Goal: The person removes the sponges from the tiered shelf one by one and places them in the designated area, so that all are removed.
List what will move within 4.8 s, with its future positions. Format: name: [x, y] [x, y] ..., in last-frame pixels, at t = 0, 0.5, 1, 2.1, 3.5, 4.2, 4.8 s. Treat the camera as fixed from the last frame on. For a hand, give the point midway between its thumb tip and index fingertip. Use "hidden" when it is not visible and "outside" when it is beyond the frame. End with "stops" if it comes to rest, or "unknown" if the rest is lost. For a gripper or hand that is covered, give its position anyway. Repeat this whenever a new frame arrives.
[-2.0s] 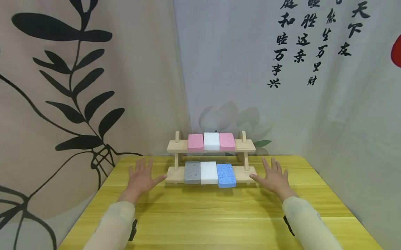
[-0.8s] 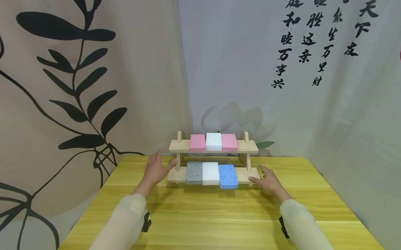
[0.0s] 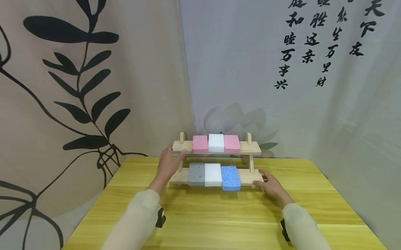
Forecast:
pink sponge: [200, 144] [200, 144] [200, 144] [200, 143] [196, 143] [181, 132] [166, 130]
left hand: [175, 146] [183, 144] [190, 144] [196, 147] [192, 147] [177, 137] [162, 135]

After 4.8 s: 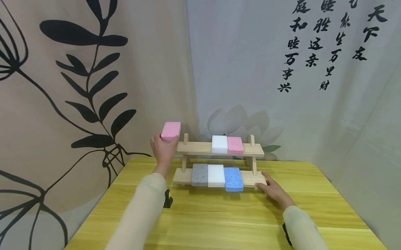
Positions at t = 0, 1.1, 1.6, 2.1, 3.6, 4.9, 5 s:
pink sponge: [171, 131] [159, 155] [162, 164] [162, 170] stops
left hand: [166, 135] [154, 159] [157, 169] [157, 173] [154, 168] [181, 140] [185, 138]

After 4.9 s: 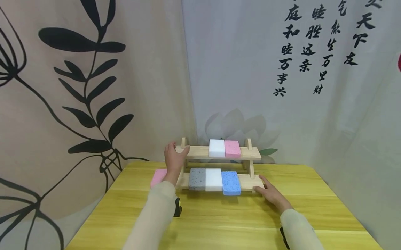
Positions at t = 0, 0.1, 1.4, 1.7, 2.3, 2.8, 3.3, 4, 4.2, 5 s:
white sponge: [217, 148] [217, 148] [216, 147] [217, 147] [217, 147] [216, 147] [215, 146] [206, 139] [202, 136] [183, 123]
left hand: [179, 144] [183, 143] [212, 147] [213, 148] [214, 150] [214, 150] [212, 150] [202, 143] [199, 141] [178, 127]

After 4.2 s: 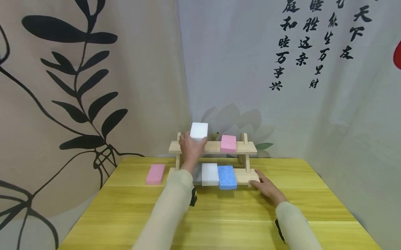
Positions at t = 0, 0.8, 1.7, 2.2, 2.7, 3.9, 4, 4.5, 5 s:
white sponge: [199, 131] [179, 118] [151, 122] [141, 134] [136, 150] [139, 169] [139, 169] [139, 172] [139, 173]
left hand: [195, 135] [174, 122] [147, 126] [135, 139] [130, 154] [133, 173] [133, 173] stops

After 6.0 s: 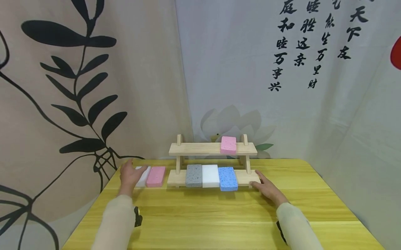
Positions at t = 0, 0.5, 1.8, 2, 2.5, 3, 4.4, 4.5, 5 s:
left hand: [136, 162] [145, 151] [192, 139] [199, 140] [212, 142] [221, 144] [225, 149] [225, 149] [221, 148]

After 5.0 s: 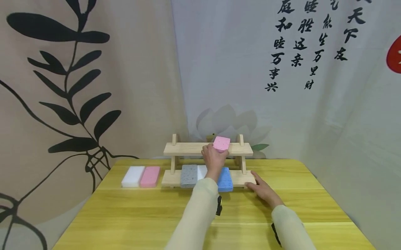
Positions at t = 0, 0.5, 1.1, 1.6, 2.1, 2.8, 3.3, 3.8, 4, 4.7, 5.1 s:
pink sponge: [221, 144] [217, 139] [206, 133] [191, 129] [172, 127] [146, 129] [127, 139] [114, 154] [112, 160] [112, 170] [113, 174]
left hand: [217, 149] [212, 145] [201, 137] [185, 134] [165, 132] [139, 135] [119, 144] [106, 159] [103, 164] [104, 175] [105, 178]

